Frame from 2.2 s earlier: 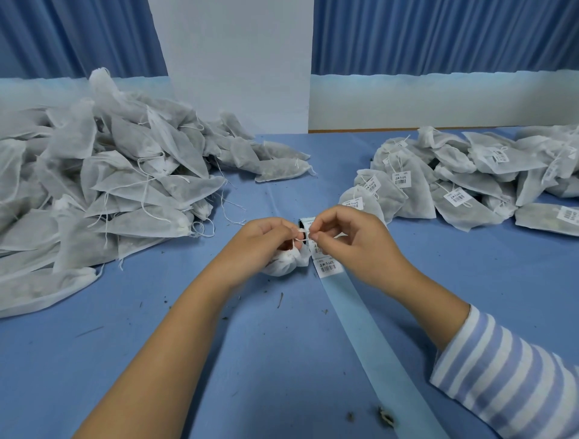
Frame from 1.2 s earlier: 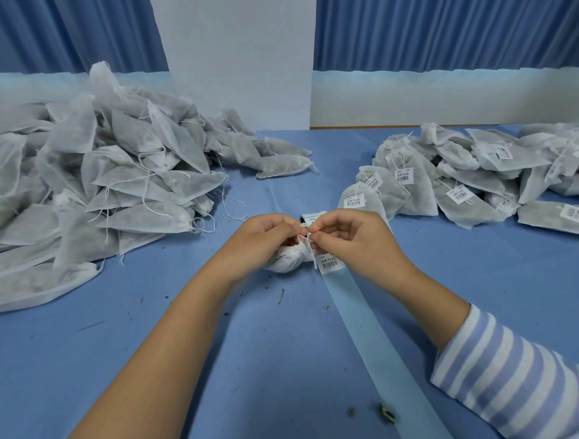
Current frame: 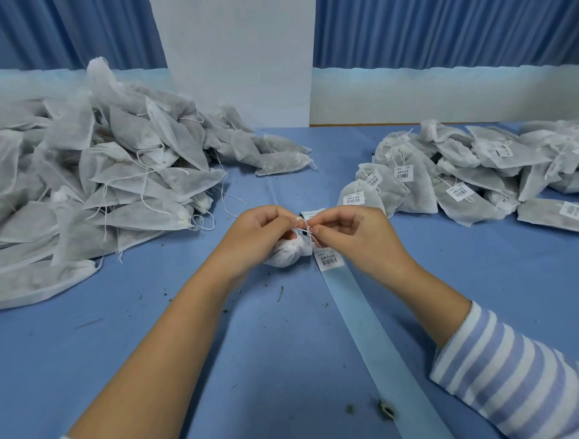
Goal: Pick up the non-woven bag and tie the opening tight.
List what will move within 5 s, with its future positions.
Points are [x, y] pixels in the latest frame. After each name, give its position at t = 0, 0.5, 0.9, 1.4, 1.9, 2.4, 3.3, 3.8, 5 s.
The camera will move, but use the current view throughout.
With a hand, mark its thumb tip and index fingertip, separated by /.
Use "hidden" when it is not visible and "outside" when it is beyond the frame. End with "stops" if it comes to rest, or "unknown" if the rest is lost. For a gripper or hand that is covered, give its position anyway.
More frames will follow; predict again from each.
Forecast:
white non-woven drawstring bag: [288, 252] [287, 254] [288, 264] [289, 264] [290, 262] [288, 265] [302, 275] [303, 267] [297, 266]
left hand: [302, 221]/[307, 228] [298, 223]/[307, 232] [297, 223]/[308, 235] [303, 240]/[318, 241] [308, 243]/[311, 230] [310, 240]/[321, 237] [311, 221]/[313, 234] [309, 221]/[308, 230] [316, 221]/[319, 220]
right hand: [314, 230]/[309, 226] [306, 231]/[309, 227] [315, 221]/[311, 223] [317, 219]/[314, 219] [317, 221]/[315, 221] [315, 222]/[314, 222] [329, 204]/[325, 211] [331, 206]/[331, 211] [323, 210]/[324, 215]

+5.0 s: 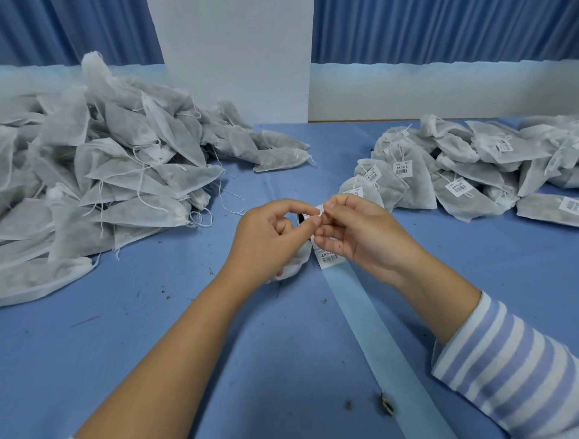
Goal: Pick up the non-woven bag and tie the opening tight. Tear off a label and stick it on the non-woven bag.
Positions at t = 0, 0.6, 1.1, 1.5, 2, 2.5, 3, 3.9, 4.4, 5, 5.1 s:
white non-woven drawstring bag: [295, 262] [291, 267] [290, 262] [294, 262] [303, 263] [304, 256] [278, 217] [282, 208] [281, 215] [284, 228] [286, 231]
left hand: [314, 216]/[317, 216] [309, 209]/[313, 220] [293, 199]/[295, 207] [297, 200]/[299, 209] [307, 211]/[310, 219] [322, 280]/[320, 238] [268, 179]/[264, 200] [306, 211]/[310, 207] [291, 219]/[289, 215] [289, 220]/[292, 221] [292, 223]/[296, 223]
right hand: [321, 205]/[322, 210] [319, 205]/[315, 207] [312, 205]/[313, 217] [320, 200]/[318, 211] [329, 200]/[328, 205] [353, 181]/[350, 185] [335, 186]/[334, 189] [311, 220]/[307, 218] [331, 263]/[324, 249] [329, 262]/[323, 253] [327, 264]/[323, 255]

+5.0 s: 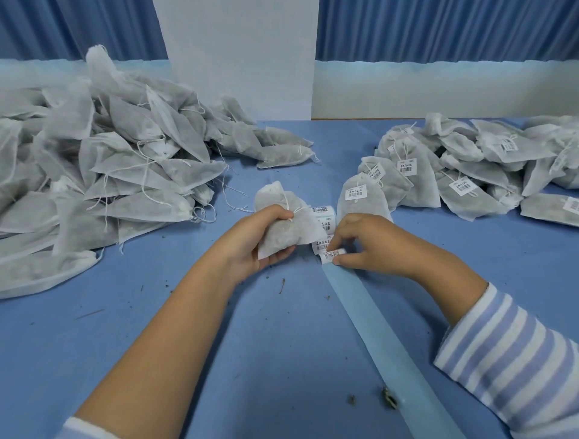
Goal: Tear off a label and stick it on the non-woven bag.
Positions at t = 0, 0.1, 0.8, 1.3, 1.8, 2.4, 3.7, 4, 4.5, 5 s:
white non-woven drawstring bag: [288, 224] [290, 227] [294, 232] [294, 232] [308, 228] [309, 229] [308, 207] [358, 186] [355, 186] [359, 174]
white barcode label: [332, 256] [330, 258] [327, 260] [330, 260] [331, 213] [320, 222] [317, 192] [369, 178] [362, 178] [363, 165]
label roll with blue backing strip: [354, 299] [354, 300] [351, 301] [351, 301] [348, 288] stops
left hand: [293, 216]/[296, 218] [296, 219]/[300, 219] [300, 223]/[307, 220] [300, 222]/[305, 220] [320, 232]/[322, 226] [328, 231]/[327, 229] [305, 203]/[314, 211] [282, 205]/[292, 210] [281, 209]/[288, 211] [269, 207]/[276, 206]
right hand: [332, 259]/[326, 249] [331, 261]/[326, 252] [329, 261]/[328, 250] [336, 255]/[333, 255] [336, 207]/[333, 214] [321, 222]/[324, 222] [331, 208]/[327, 201] [376, 194]/[371, 185] [349, 209]/[362, 186] [360, 186]/[367, 171]

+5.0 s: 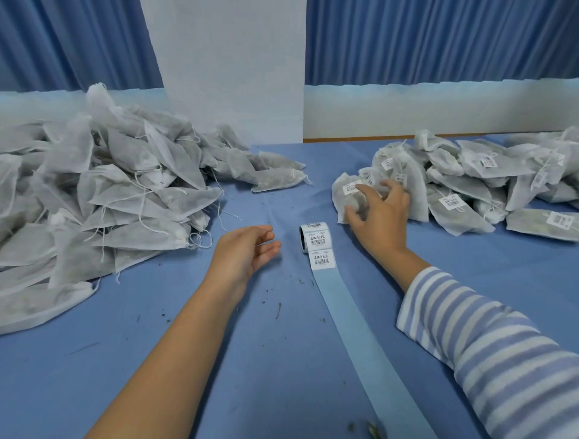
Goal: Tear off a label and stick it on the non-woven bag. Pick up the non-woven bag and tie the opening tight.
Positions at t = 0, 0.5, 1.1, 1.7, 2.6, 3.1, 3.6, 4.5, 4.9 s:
white non-woven drawstring bag: [188, 200] [188, 200] [187, 192] [243, 218] [282, 276] [279, 267] [277, 273] [275, 281] [273, 284]
left hand: [264, 231]/[270, 231] [231, 229]/[235, 231] [219, 216]/[217, 220] [249, 216]/[247, 219] [307, 255]/[319, 256] [301, 261]/[310, 267] [295, 244]/[305, 259] [302, 258]/[294, 271] [305, 264]/[297, 274]
right hand: [351, 207]/[357, 193] [244, 204]/[245, 208] [211, 186]/[215, 191] [296, 243]/[294, 253] [321, 229]/[313, 225] [313, 239]/[310, 241] [317, 245]/[309, 242] [305, 258]/[294, 238] [305, 261]/[303, 266]

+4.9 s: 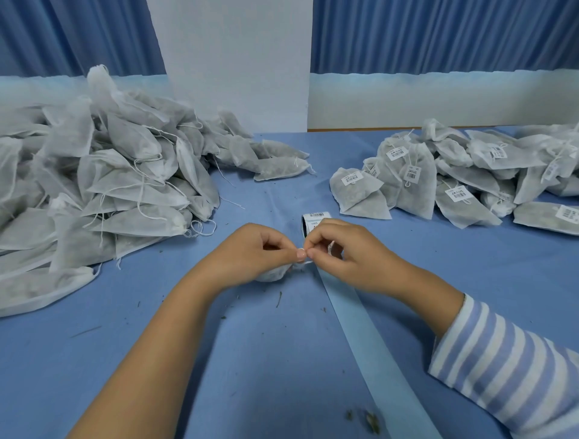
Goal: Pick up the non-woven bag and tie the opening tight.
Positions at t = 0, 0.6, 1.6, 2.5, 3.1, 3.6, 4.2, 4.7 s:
white non-woven drawstring bag: [274, 272] [272, 264] [270, 266] [280, 273] [222, 260] [216, 256] [279, 254] [267, 225]
left hand: [307, 253]/[299, 263] [292, 236]/[294, 246] [287, 230]/[293, 242] [297, 238]/[299, 249] [303, 230]/[296, 231] [296, 224]/[296, 224] [312, 270]/[302, 234] [262, 193]/[268, 202]
right hand: [307, 251]/[305, 255] [308, 245]/[304, 242] [305, 241]/[303, 242] [314, 230]/[314, 235] [325, 232]/[317, 231] [318, 230]/[312, 226] [345, 207]/[345, 209] [318, 215]/[316, 217]

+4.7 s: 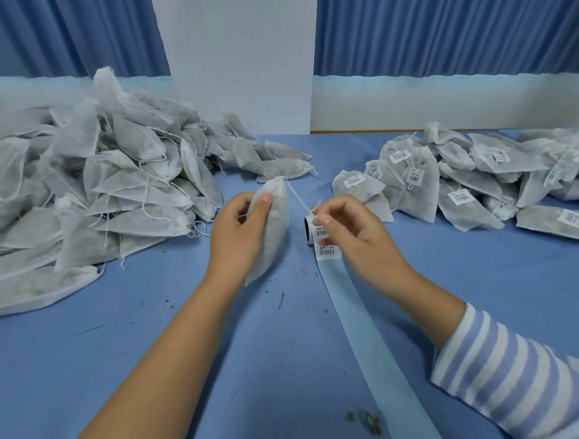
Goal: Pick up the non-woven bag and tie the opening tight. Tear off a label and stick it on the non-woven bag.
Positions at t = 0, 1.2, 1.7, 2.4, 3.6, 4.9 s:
white non-woven drawstring bag: [271, 226] [275, 247] [295, 262] [293, 262] [294, 262] [312, 250]
white barcode label: [327, 251] [326, 257] [328, 266] [329, 263] [346, 226] [322, 236]
left hand: [266, 195]/[272, 203] [274, 234]/[273, 233] [294, 248]/[302, 248] [290, 248]/[298, 249] [290, 249]/[303, 249] [319, 252]/[312, 233]
right hand: [320, 216]/[319, 219] [328, 264]/[321, 251] [326, 271]/[319, 263] [324, 268]/[326, 257] [348, 221]/[351, 221] [323, 227]/[320, 231]

